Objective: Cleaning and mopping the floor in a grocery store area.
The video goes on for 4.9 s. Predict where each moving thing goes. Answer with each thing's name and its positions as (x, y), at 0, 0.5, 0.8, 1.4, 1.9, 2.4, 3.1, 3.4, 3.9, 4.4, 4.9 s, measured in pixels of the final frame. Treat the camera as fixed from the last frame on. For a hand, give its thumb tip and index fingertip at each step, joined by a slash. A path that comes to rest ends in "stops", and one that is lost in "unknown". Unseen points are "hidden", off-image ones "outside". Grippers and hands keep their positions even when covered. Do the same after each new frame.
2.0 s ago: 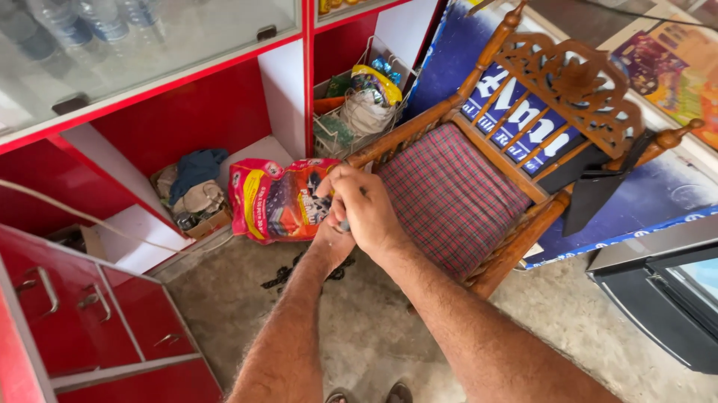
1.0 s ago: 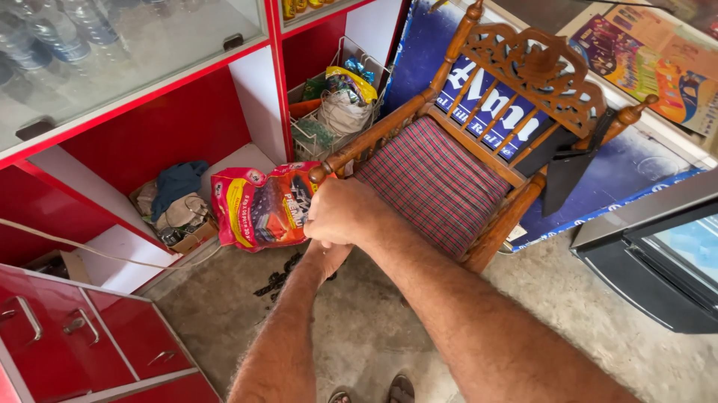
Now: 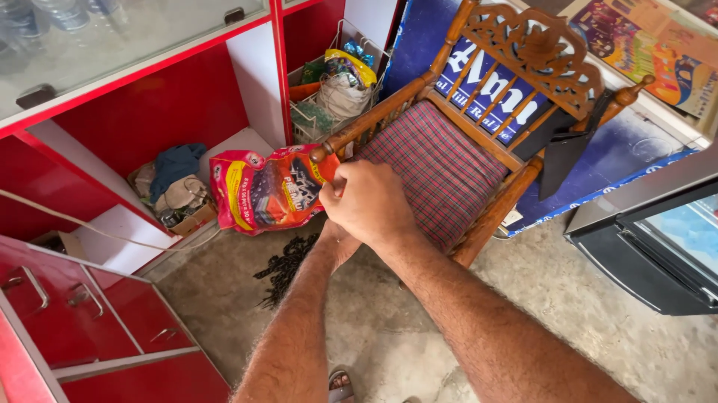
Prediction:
string mop with grey handle: (323, 237) (324, 235) (330, 237) (337, 239) (342, 243) (292, 276) (339, 241) (292, 271) (309, 266) (329, 257) (287, 272)
left hand: (379, 216)/(374, 195) (368, 224)/(366, 218) (372, 229)/(365, 228) (370, 232)/(360, 242) (367, 230)/(358, 235) (319, 253)/(309, 254) (370, 237)/(353, 237) (320, 258)/(312, 264) (336, 225)/(338, 219) (356, 249)/(346, 234) (323, 253)/(312, 262)
right hand: (325, 190)/(336, 190) (337, 167)/(338, 187) (341, 171)/(338, 188) (347, 167)/(346, 199) (386, 171)/(387, 200) (310, 216)/(328, 244) (354, 192)/(373, 221) (305, 221)/(316, 242) (295, 231)/(306, 250) (322, 206)/(335, 234) (283, 223)/(298, 247)

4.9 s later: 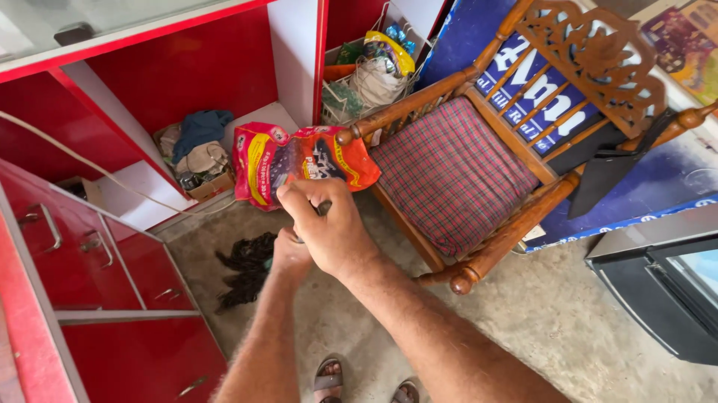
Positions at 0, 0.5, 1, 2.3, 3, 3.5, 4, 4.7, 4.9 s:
string mop with grey handle: (286, 246) (329, 238) (281, 252) (285, 255) (289, 267) (283, 283) (285, 282) (304, 278) (306, 276)
left hand: (327, 236)/(315, 243) (353, 220)/(360, 218) (313, 252)/(312, 247) (322, 250)/(319, 238) (329, 260)/(328, 237) (326, 276)/(321, 248) (329, 276)/(325, 258) (343, 268)/(337, 247) (346, 265)/(339, 241)
right hand: (284, 190)/(297, 218) (299, 193)/(317, 220) (302, 196)/(316, 228) (265, 207)/(273, 219) (262, 238)/(269, 235) (244, 256)/(270, 273) (250, 265)/(279, 281) (288, 252)/(304, 266) (291, 243)/(311, 263)

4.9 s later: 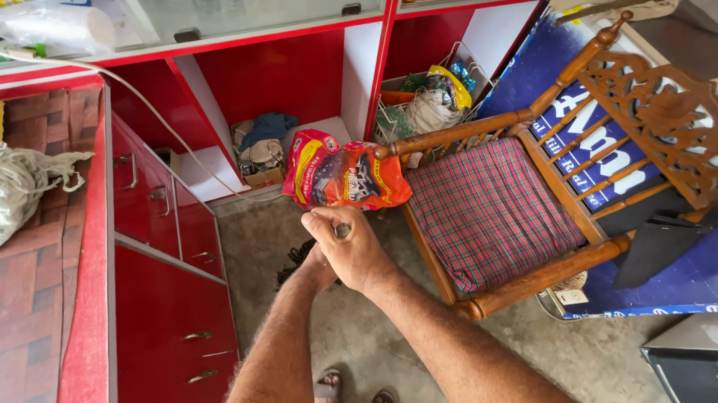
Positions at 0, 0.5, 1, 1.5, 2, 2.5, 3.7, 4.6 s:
string mop with grey handle: (317, 255) (319, 252) (318, 249) (347, 234) (411, 230) (330, 246) (344, 260) (375, 257)
left hand: (360, 259)/(358, 235) (361, 258)/(361, 232) (348, 232)/(358, 229) (391, 234)/(376, 235) (440, 252)/(437, 247) (364, 249)/(354, 249) (376, 258)/(363, 258) (404, 259)/(388, 254)
right hand: (305, 213)/(320, 237) (307, 210)/(321, 233) (305, 207)/(322, 234) (355, 186)/(358, 191) (413, 191)/(414, 214) (368, 176)/(379, 204) (391, 175)/(393, 206) (428, 183)/(433, 210)

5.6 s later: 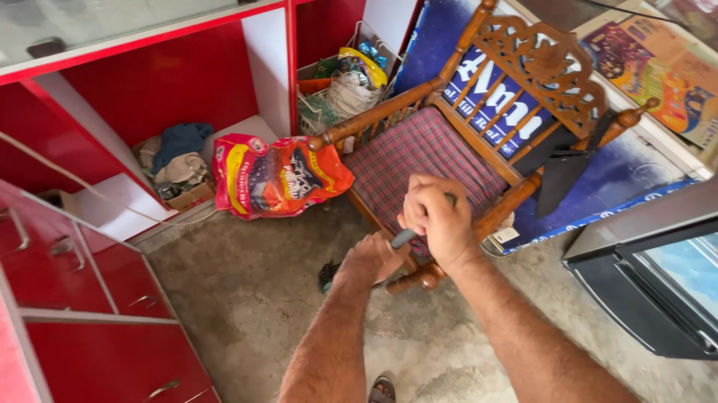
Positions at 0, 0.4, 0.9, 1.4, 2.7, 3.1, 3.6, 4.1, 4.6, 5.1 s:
string mop with grey handle: (381, 251) (277, 282) (273, 253) (308, 259) (304, 268) (305, 271) (300, 278) (304, 282) (317, 292) (310, 289)
left hand: (409, 246)/(392, 243) (304, 273)/(292, 277) (316, 239)/(294, 238) (341, 246)/(326, 252) (356, 243)/(350, 236) (357, 246)/(354, 244) (345, 252)/(345, 241) (351, 253)/(348, 234) (369, 267)/(360, 246) (363, 267)/(353, 250)
right hand: (414, 192)/(427, 213) (305, 222)/(321, 243) (267, 230)/(269, 232) (313, 209)/(324, 229) (288, 199)/(302, 213) (292, 203)/(306, 220) (280, 213)/(296, 227) (286, 235)/(299, 239) (306, 243)/(321, 250) (296, 243)/(313, 251)

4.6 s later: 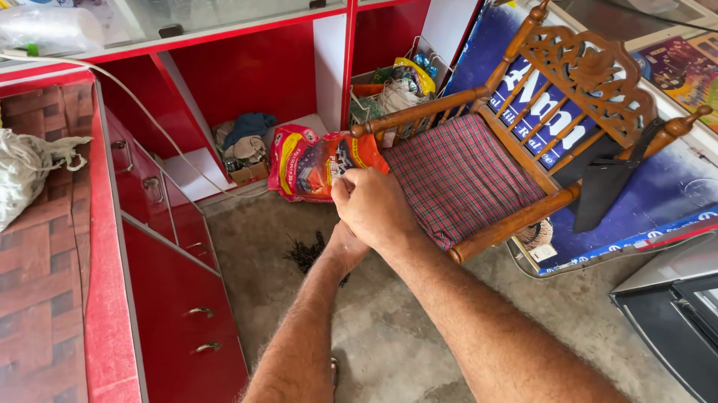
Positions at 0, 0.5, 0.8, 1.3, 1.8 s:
string mop with grey handle: (339, 237) (333, 236) (332, 229) (330, 218) (326, 212)
left hand: (388, 228)/(383, 212) (383, 231)/(376, 217) (386, 226)/(381, 214) (378, 213)/(378, 203) (373, 209)/(374, 200)
right hand: (334, 181)/(347, 192) (326, 180)/(339, 192) (325, 173)/(337, 188) (329, 154)/(339, 170) (323, 148)/(333, 165)

